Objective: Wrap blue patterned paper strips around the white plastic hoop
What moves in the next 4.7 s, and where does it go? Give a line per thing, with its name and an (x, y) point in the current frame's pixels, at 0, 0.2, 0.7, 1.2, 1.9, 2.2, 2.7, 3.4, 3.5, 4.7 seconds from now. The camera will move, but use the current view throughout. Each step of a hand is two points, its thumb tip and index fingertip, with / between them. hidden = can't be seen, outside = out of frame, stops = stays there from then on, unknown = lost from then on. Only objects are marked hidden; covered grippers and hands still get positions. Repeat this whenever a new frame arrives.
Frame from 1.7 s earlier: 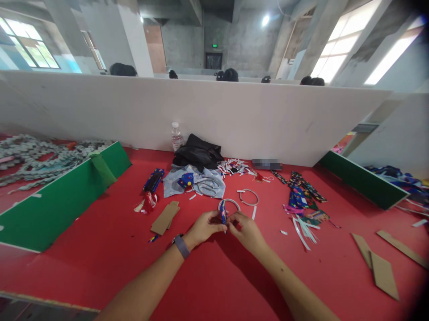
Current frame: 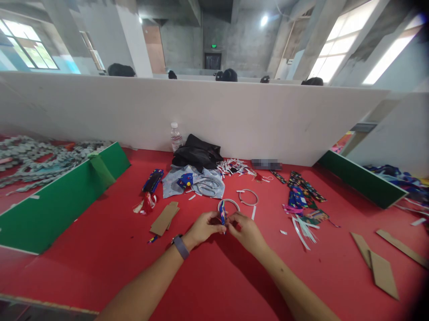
right hand: (229, 223)/(227, 227) (229, 223)/(227, 227) (229, 223)/(226, 227) (229, 223)/(227, 228) (229, 223)/(227, 226) (229, 223)/(227, 225) (228, 223)/(227, 226) (229, 224)/(228, 226) (229, 224)/(228, 225) (229, 218)/(230, 218)

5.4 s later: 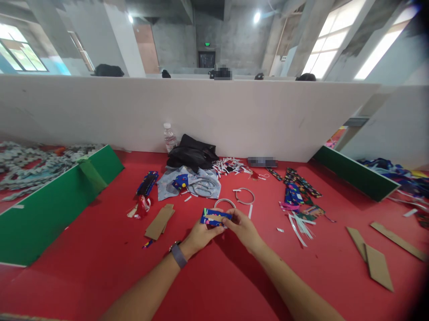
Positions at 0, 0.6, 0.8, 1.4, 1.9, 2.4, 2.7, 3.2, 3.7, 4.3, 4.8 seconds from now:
left hand: (224, 226)/(226, 215) (219, 219)/(219, 207) (220, 220)/(221, 211) (223, 224)/(226, 215) (223, 224)/(225, 215) (221, 221)/(224, 219) (219, 218)/(223, 217) (221, 219)/(226, 213) (222, 222)/(228, 214) stops

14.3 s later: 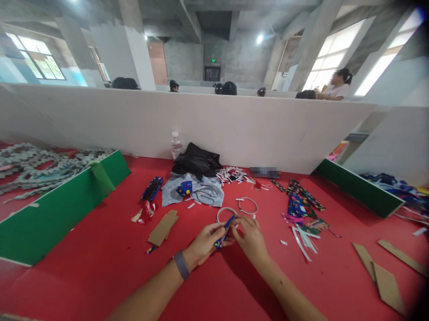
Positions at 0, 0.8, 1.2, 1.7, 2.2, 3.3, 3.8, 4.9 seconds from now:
blue patterned strip with cardboard insert: (225, 230) (225, 231) (224, 230) (224, 230) (224, 230) (234, 192) stops
left hand: (227, 229)/(232, 226) (225, 227)/(231, 227) (224, 226)/(230, 227) (225, 227)/(231, 227) (225, 226)/(230, 227) (238, 194)/(238, 197) (239, 193)/(238, 197) (238, 198)/(241, 191)
right hand: (235, 225)/(232, 226) (235, 226)/(232, 226) (235, 225)/(232, 226) (235, 226)/(232, 227) (233, 226)/(232, 227) (240, 195)/(240, 195) stops

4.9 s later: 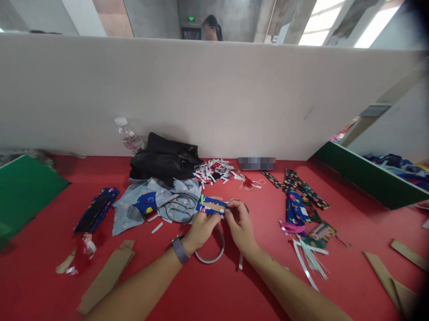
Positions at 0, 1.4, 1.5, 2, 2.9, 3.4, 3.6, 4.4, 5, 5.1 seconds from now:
blue patterned strip with cardboard insert: (212, 207) (215, 201) (216, 200) (219, 201) stops
left hand: (220, 215)/(224, 202) (219, 209)/(219, 213) (220, 209)/(219, 214) (223, 212)/(221, 220) stops

